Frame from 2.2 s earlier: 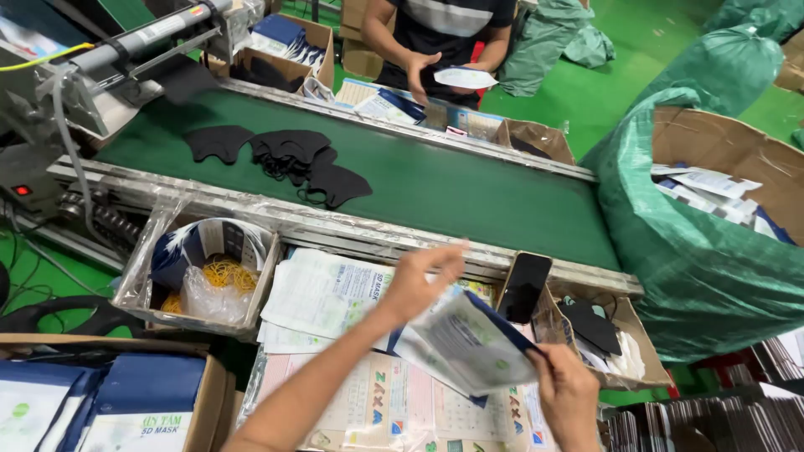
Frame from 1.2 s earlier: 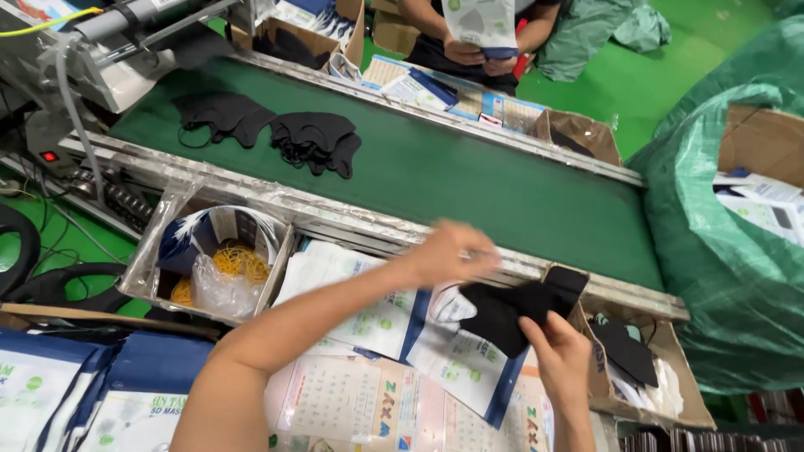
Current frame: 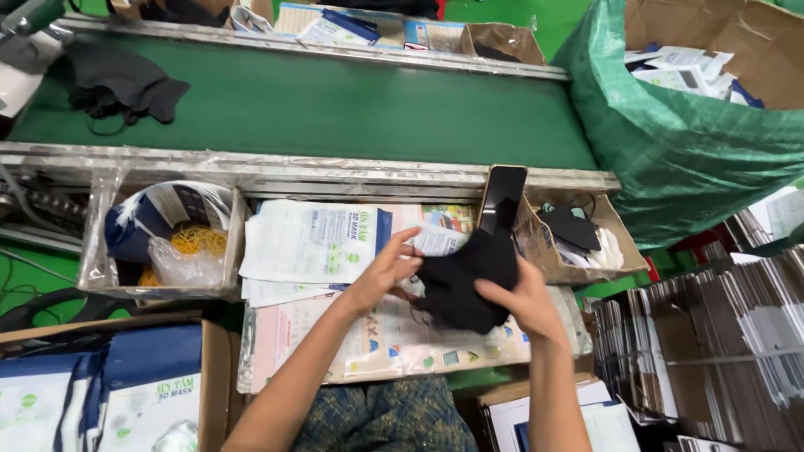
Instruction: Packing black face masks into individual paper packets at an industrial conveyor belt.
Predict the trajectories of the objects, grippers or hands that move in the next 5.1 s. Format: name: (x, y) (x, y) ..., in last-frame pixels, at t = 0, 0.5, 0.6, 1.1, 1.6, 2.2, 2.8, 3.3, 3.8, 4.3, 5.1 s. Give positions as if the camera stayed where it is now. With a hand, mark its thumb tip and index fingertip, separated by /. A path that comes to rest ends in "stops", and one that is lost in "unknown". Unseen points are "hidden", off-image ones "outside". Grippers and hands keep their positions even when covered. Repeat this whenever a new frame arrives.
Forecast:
white and blue mask packet: (433, 245) (433, 245) (433, 245) (433, 245) (433, 245) (433, 245) (453, 254) (512, 239) (549, 328) (578, 361) (614, 380)
stack of black face masks: (462, 286) (473, 276) (470, 277) (471, 328) (483, 335) (486, 332) (543, 306) (524, 291) (514, 300) (512, 316) hidden
left hand: (411, 266)/(421, 236) (472, 322)/(463, 283) (463, 308)/(458, 292) (458, 355)/(440, 267) (468, 346)/(459, 269) (469, 347)/(497, 288) (480, 280)/(470, 266) (467, 254)/(472, 244) (494, 299)/(503, 267) (501, 337)/(515, 268) (498, 315)/(497, 303)
right hand: (480, 288)/(485, 250) (477, 294)/(493, 274) (483, 303)/(505, 275) (470, 345)/(477, 318) (466, 348)/(478, 323) (466, 337)/(482, 297) (521, 319)/(534, 303) (496, 299)/(511, 283) (520, 325)/(511, 304) (506, 334)/(504, 317) (513, 322)/(517, 308)

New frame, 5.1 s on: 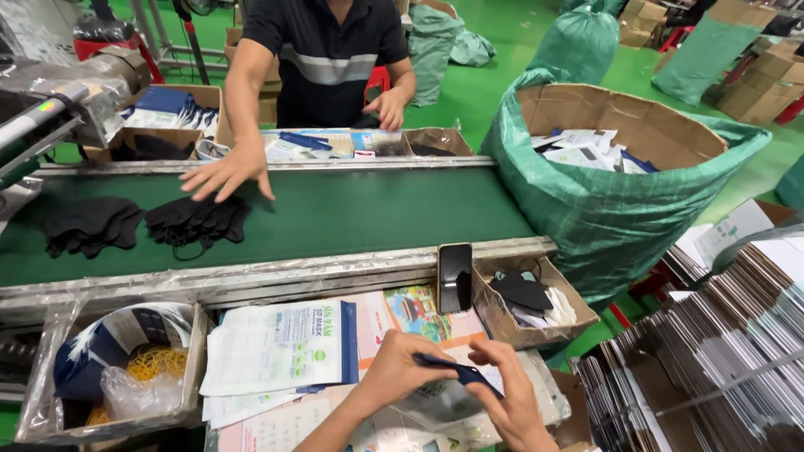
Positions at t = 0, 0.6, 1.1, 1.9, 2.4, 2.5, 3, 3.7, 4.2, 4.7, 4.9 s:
white and blue mask packet: (442, 392) (433, 399) (474, 250) hidden hidden hidden hidden hidden hidden hidden hidden
stack of black face masks: (92, 225) (92, 225) (92, 225) (92, 225) (92, 225) (92, 225) (279, 217) (548, 401) (411, 337) (414, 385) (422, 391)
left hand: (452, 374)/(450, 363) (449, 362)/(449, 361) (379, 290)/(359, 247) (248, 247)/(227, 222) (256, 245)/(251, 215) (268, 245)/(255, 207) (263, 237)/(264, 218) (350, 335)/(351, 316) (410, 356)/(404, 341) (418, 413)/(394, 340) (424, 410)/(403, 333)
right hand: (467, 379)/(468, 364) (464, 371)/(468, 363) (544, 262)/(537, 280) (424, 389)/(416, 385) unknown

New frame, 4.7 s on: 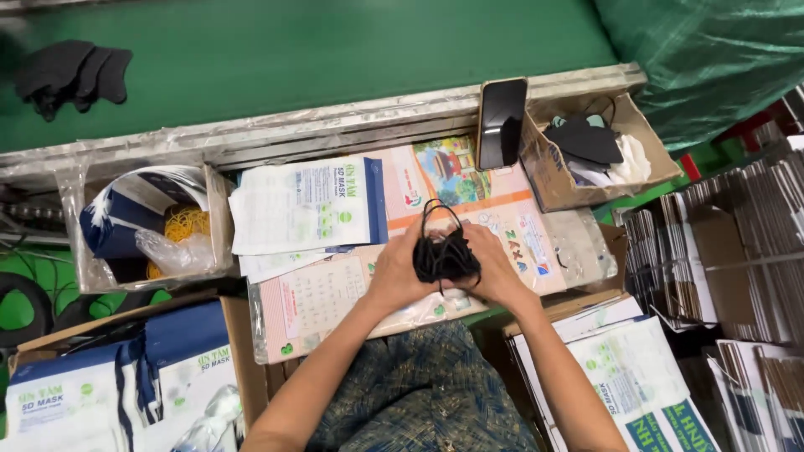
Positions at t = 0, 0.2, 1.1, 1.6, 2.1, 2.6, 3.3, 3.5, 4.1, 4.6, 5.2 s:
white and blue mask packet: (309, 206) (309, 206) (353, 212) (363, 215) (450, 242) (457, 247) (462, 252) (466, 250) (576, 82) hidden hidden
stack of black face masks: (445, 255) (450, 265) (498, 241) (472, 250) (501, 275) (518, 261) hidden hidden hidden hidden hidden
left hand: (448, 285)/(423, 212) (454, 284)/(434, 206) (407, 210)/(398, 205) (414, 224)/(413, 214) (441, 226)/(449, 174) (479, 266)/(483, 220) (489, 231)/(480, 225) (484, 232)/(475, 226) (418, 337)/(439, 332) outside outside
right hand: (446, 281)/(452, 237) (445, 283)/(446, 239) (472, 240)/(489, 213) (458, 247)/(463, 227) (480, 243)/(481, 218) (481, 261)/(476, 234) (504, 232)/(506, 227) (497, 232)/(502, 227) (650, 113)/(638, 104) outside outside

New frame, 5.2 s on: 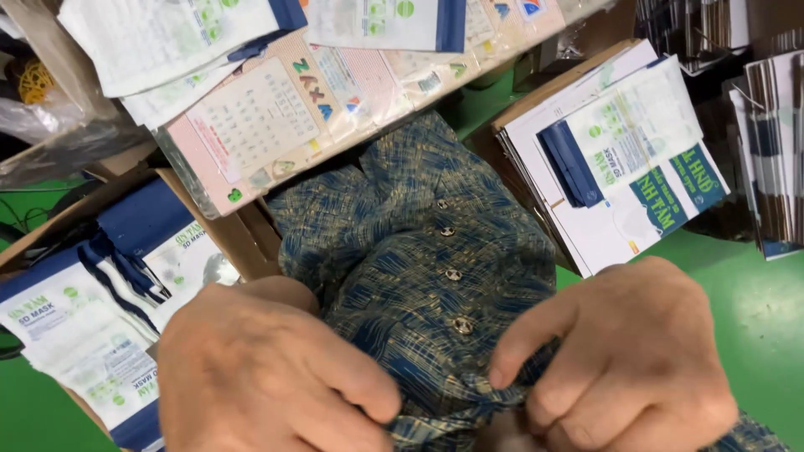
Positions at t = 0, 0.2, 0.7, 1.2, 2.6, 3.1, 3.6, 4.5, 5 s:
left hand: outside/(263, 420) (329, 433)/(313, 434) (376, 375)/(373, 389) (483, 407)/(476, 398) outside outside outside outside outside
right hand: (627, 446)/(639, 418) (590, 450)/(619, 429) outside outside outside (576, 430)/(583, 415) (615, 432)/(623, 432) (650, 433)/(604, 430) (660, 396)/(609, 379)

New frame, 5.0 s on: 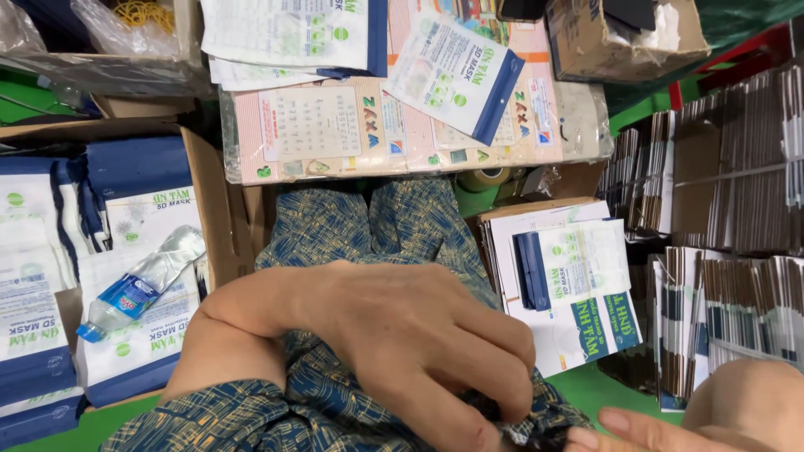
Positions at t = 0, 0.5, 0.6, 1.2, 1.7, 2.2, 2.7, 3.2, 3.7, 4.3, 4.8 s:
stack of black face masks: hidden hidden hidden hidden hidden hidden outside outside (521, 73) (462, 0) (453, 66)
left hand: (475, 430)/(483, 436) (482, 431)/(455, 388) (487, 430)/(455, 388) (483, 400)/(423, 361) (484, 351)/(456, 364) (441, 368)/(427, 369) outside outside outside (381, 26)/outside (434, 118)/(420, 62)
right hand: (612, 426)/(573, 406) (582, 442)/(577, 400) (590, 428)/(566, 392) (561, 409)/(576, 391) unknown

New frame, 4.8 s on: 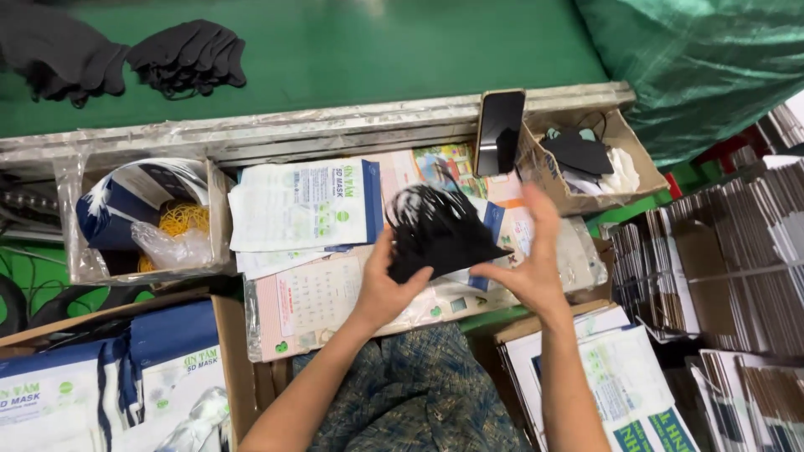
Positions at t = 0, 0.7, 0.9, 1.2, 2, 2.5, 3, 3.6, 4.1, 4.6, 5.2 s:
white and blue mask packet: (492, 239) (492, 239) (492, 239) (492, 239) (476, 221) (471, 238) (498, 249) (502, 271) (476, 264) (457, 236) outside
stack of black face masks: (440, 235) (458, 261) (472, 291) (576, 253) (593, 268) (556, 266) (519, 245) (532, 267) hidden hidden hidden
left hand: (434, 271)/(415, 229) (458, 294)/(443, 219) (454, 303)/(486, 251) (499, 233)/(496, 215) (510, 254)/(513, 237) (513, 251)/(516, 250) (505, 240)/(512, 177) (516, 282)/(516, 206) (497, 260)/(495, 238) (471, 206)/(465, 215) (269, 73)/(205, 3)
right hand: (474, 257)/(532, 193) (449, 289)/(461, 249) (457, 298)/(470, 240) (545, 264)/(559, 246) (568, 276)/(594, 258) (543, 270)/(550, 258) (533, 262)/(526, 234) (526, 285)/(520, 265) (508, 258)/(501, 244) (510, 232)/(511, 224) (636, 79)/(624, 64)

